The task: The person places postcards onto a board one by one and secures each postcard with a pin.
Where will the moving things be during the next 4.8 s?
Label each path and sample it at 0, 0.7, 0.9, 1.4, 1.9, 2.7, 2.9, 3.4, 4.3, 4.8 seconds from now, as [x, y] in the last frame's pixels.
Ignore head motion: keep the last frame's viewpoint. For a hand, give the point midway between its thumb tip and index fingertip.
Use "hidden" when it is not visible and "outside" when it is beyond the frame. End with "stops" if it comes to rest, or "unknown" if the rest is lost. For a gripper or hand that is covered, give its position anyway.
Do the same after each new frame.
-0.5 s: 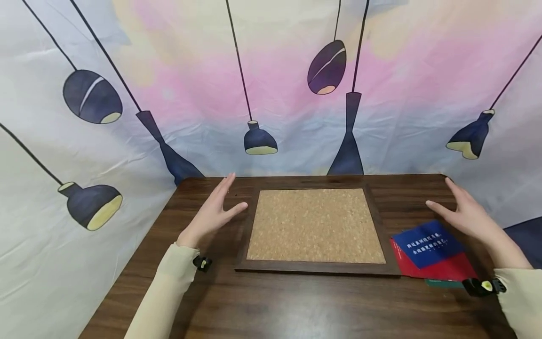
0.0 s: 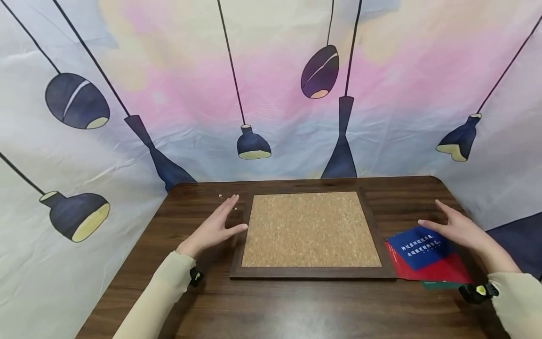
blue postcard with white text: [421, 248] [421, 248] [421, 246] [421, 247] [421, 250] [422, 248] [421, 247] [427, 231] [416, 200] [393, 188]
left hand: [235, 211] [244, 226] stops
right hand: [425, 210] [423, 224] [423, 226] [421, 229] [422, 233] [427, 229] [429, 226] [442, 213] [437, 188] [414, 174]

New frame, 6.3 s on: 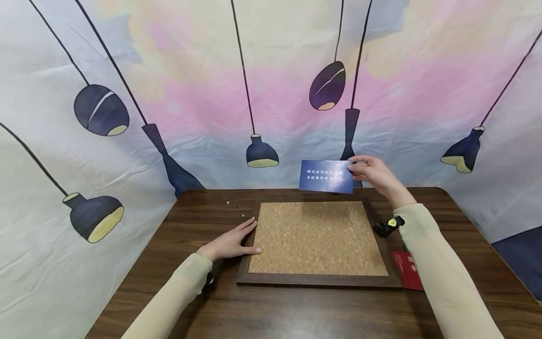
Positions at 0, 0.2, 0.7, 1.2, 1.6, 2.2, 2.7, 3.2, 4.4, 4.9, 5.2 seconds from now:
blue postcard with white text: [326, 176] [320, 176] [305, 175] [291, 181] [286, 189] [287, 199] [287, 206] [285, 211] [282, 215] stops
right hand: [342, 164] [336, 163] [321, 162] [306, 169] [299, 178] [299, 186] [298, 194] [296, 199] [293, 204] stops

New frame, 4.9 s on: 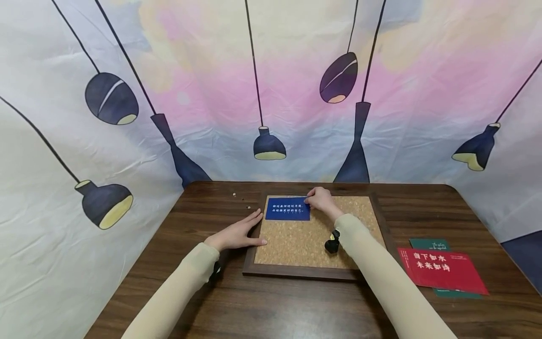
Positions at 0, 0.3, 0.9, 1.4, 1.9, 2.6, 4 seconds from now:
right hand: [300, 199] [300, 200] [300, 197] [301, 196] [303, 197] [297, 206] [294, 212]

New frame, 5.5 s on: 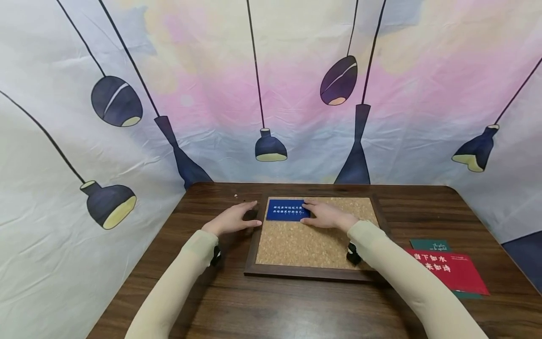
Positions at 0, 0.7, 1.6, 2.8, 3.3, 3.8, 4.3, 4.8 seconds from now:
left hand: [252, 212] [248, 205] [242, 206] [244, 211] stops

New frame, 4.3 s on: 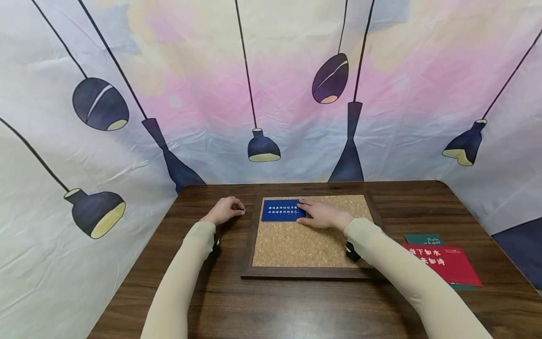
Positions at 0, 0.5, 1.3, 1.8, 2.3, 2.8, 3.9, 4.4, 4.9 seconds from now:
small push pin: hidden hidden [243, 205] [243, 205] [245, 198] [258, 194] [284, 201] stops
left hand: [237, 213] [237, 213] [236, 212] [236, 207] [237, 199] [251, 194] [277, 200] stops

